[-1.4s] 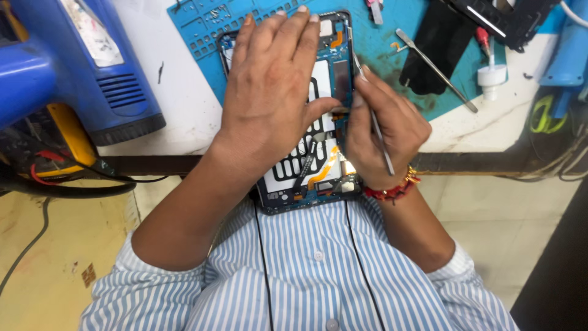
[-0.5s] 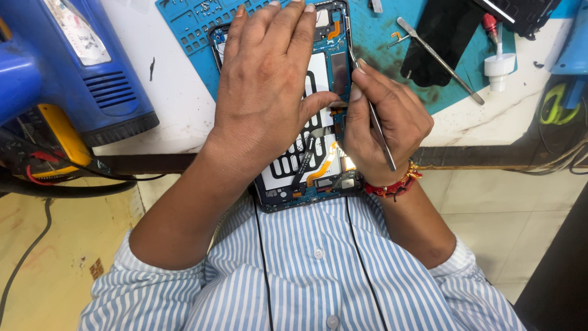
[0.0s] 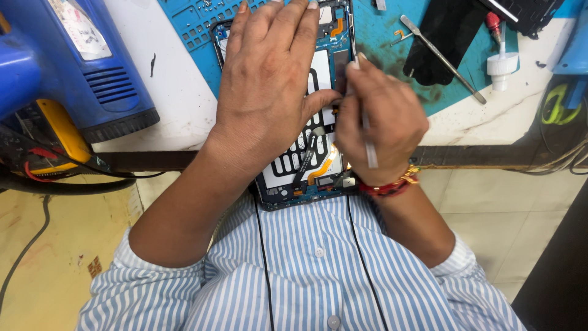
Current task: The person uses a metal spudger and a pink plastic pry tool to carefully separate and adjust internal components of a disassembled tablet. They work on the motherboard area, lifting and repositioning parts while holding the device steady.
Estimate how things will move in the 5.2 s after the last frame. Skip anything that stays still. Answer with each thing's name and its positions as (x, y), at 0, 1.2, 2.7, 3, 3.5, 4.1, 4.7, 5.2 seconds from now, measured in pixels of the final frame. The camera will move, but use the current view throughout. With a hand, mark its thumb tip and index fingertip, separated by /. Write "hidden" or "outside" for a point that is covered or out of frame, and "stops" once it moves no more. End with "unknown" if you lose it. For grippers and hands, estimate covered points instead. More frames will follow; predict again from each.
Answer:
opened tablet: (292, 106) (294, 107) (292, 108) (291, 110) (293, 128) (338, 134) (324, 114) (322, 101)
metal tweezers: (362, 103) (372, 106) (391, 97) (399, 97) (361, 94) (368, 68) (404, 73) (378, 94)
left hand: (334, 97)/(310, 2) (336, 96)/(310, 3) (340, 100)/(314, 9) (334, 94)/(305, 7) (310, 92)/(279, 30) (307, 147)/(265, 93) (304, 89)/(283, 42) (300, 82)/(282, 42)
right hand: (353, 87)/(353, 67) (361, 83)/(359, 67) (375, 80)/(386, 58) (379, 79)/(384, 54) (344, 91)/(353, 87) (349, 74)/(352, 59) (367, 52)/(375, 26) (336, 74)/(341, 56)

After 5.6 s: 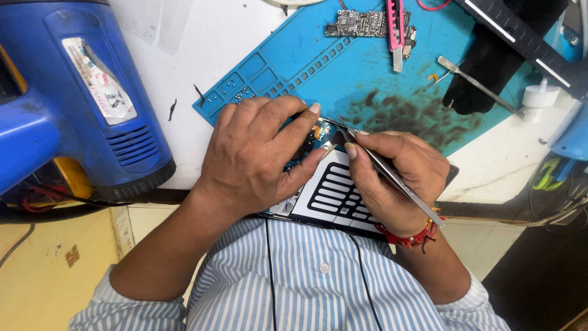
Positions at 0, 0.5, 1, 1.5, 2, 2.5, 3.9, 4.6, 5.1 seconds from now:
opened tablet: (344, 175) (343, 171) (341, 174) (333, 177) (344, 184) (350, 182) (320, 176) (343, 182) (346, 180)
metal tweezers: (388, 173) (366, 187) (365, 184) (410, 148) (453, 58) hidden (446, 62) stops
pink utility knife (pry tool): (395, 26) (395, 26) (395, 26) (395, 26) (395, 26) hidden (384, 194) (365, 78) (349, 57)
left hand: (324, 151)/(312, 111) (319, 152)/(311, 108) (317, 153)/(312, 108) (315, 155)/(310, 110) (320, 155)/(319, 126) (318, 153)/(318, 122) (301, 152)/(309, 115) (325, 161)/(299, 140) (326, 163)/(296, 146)
right hand: (351, 146)/(362, 135) (345, 155)/(343, 144) (340, 150)/(340, 138) (369, 137)/(373, 122) (432, 74)/(457, 93) (414, 18)/(415, 15) (336, 150)/(328, 123) (345, 120)/(347, 87) (329, 116)/(339, 84)

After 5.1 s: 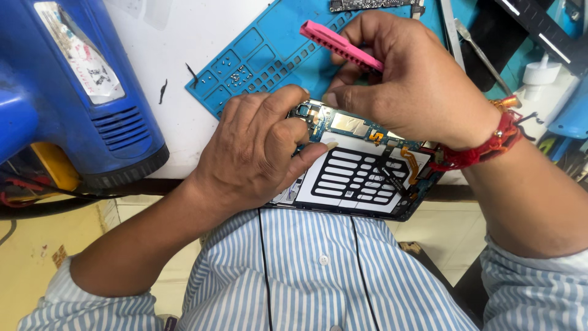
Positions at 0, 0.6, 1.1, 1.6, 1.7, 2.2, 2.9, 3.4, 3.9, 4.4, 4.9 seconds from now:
opened tablet: (349, 158) (358, 162) (350, 164) (366, 122) (369, 119) (373, 123) (362, 111) (362, 111) (363, 113) (376, 107) (409, 105)
pink utility knife (pry tool): (345, 48) (494, 62) (488, 128) (486, 162) (490, 164) (477, 170) (429, 161) (428, 169) (459, 176) (485, 167) (391, 138)
left hand: (327, 146)/(298, 126) (307, 192)/(301, 163) (284, 205)/(283, 196) (282, 127)/(281, 118) (274, 127)/(279, 117) (316, 147)/(305, 137) (368, 230)/(381, 180) (370, 241)/(371, 177) (339, 214)/(304, 149) (371, 208)/(316, 97) (335, 166)/(340, 154)
right hand: (330, 98)/(340, 65) (427, 112)/(439, 91) (442, 175)/(444, 158) (441, 204)/(444, 183) (439, 202)/(449, 183) (427, 195)/(439, 179) (385, 183)/(398, 169) (377, 193)/(395, 180) (428, 162)/(448, 169) (435, 159)/(458, 157) (350, 152)/(368, 141)

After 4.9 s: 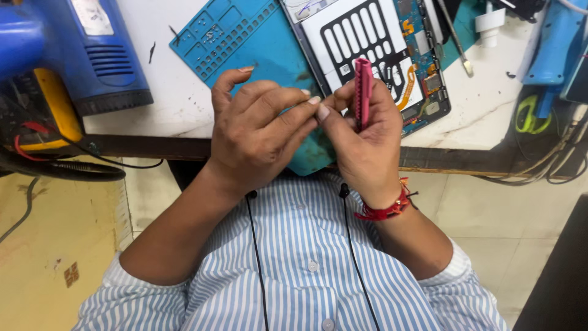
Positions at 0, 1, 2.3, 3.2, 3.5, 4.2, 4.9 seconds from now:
opened tablet: (369, 51) (382, 60) stops
pink utility knife (pry tool): (363, 94) (459, 126) (389, 107) (392, 107) (391, 108) (391, 102) (391, 95)
tiny metal button piece: hidden (286, 100) (293, 102) hidden hidden (276, 87) (276, 87)
left hand: (312, 121)/(313, 104) (277, 126)/(265, 113) (293, 144)/(279, 102) (290, 139)/(275, 104) (290, 140)/(273, 106) (289, 138)/(273, 99) (286, 135)/(282, 114)
right hand: (325, 107)/(339, 94) (429, 113)/(405, 106) (315, 104)/(307, 103) (323, 107)/(308, 104) (319, 109)/(307, 106) (312, 105)/(311, 105) (314, 104)/(309, 105)

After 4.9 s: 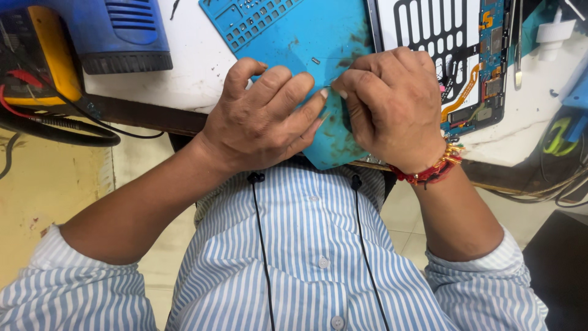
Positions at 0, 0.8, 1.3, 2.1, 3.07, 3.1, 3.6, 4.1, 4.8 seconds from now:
tiny metal button piece: (315, 61) (315, 61) (316, 62) (317, 62) (317, 60) (317, 60) (316, 63) (315, 66) (316, 74)
left hand: (313, 117)/(313, 93) (312, 103)/(298, 61) (311, 102)/(303, 71) (303, 100)/(304, 71) (304, 57)/(291, 54) (306, 52)/(290, 50) (311, 50)/(296, 42) (311, 54)/(295, 42) (312, 62)/(299, 52)
right hand: (351, 87)/(346, 87) (348, 67)/(342, 64) (342, 72)/(332, 66) (343, 68)/(338, 65) (342, 67)/(333, 64) (341, 65)/(332, 64) (341, 67)/(330, 66) (345, 72)/(326, 70) (346, 69)/(344, 66)

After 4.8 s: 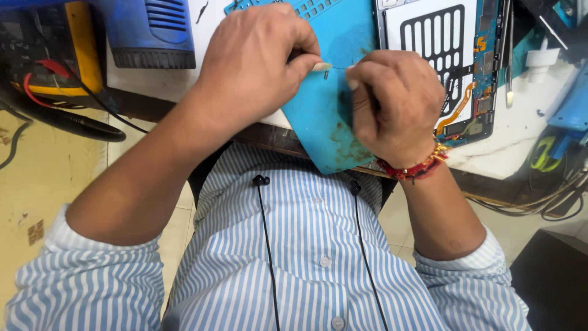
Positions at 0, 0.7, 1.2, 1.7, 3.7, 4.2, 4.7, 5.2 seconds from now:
pink utility knife (pry tool): hidden (349, 90) (370, 81) hidden hidden hidden (384, 116) (362, 95)
tiny metal button piece: (326, 74) (326, 74) (326, 74) (328, 81) hidden hidden (334, 95) (326, 84)
left hand: (322, 64)/(309, 53) (302, 70)/(305, 56) (304, 96)/(304, 88) (307, 107)/(313, 87) (316, 103)/(315, 87) (311, 105)/(310, 87) (299, 98)/(305, 82) (305, 110)/(313, 83)
right hand: (356, 73)/(354, 70) (331, 86)/(336, 79) (380, 95)/(362, 58) (351, 87)/(353, 91) unknown

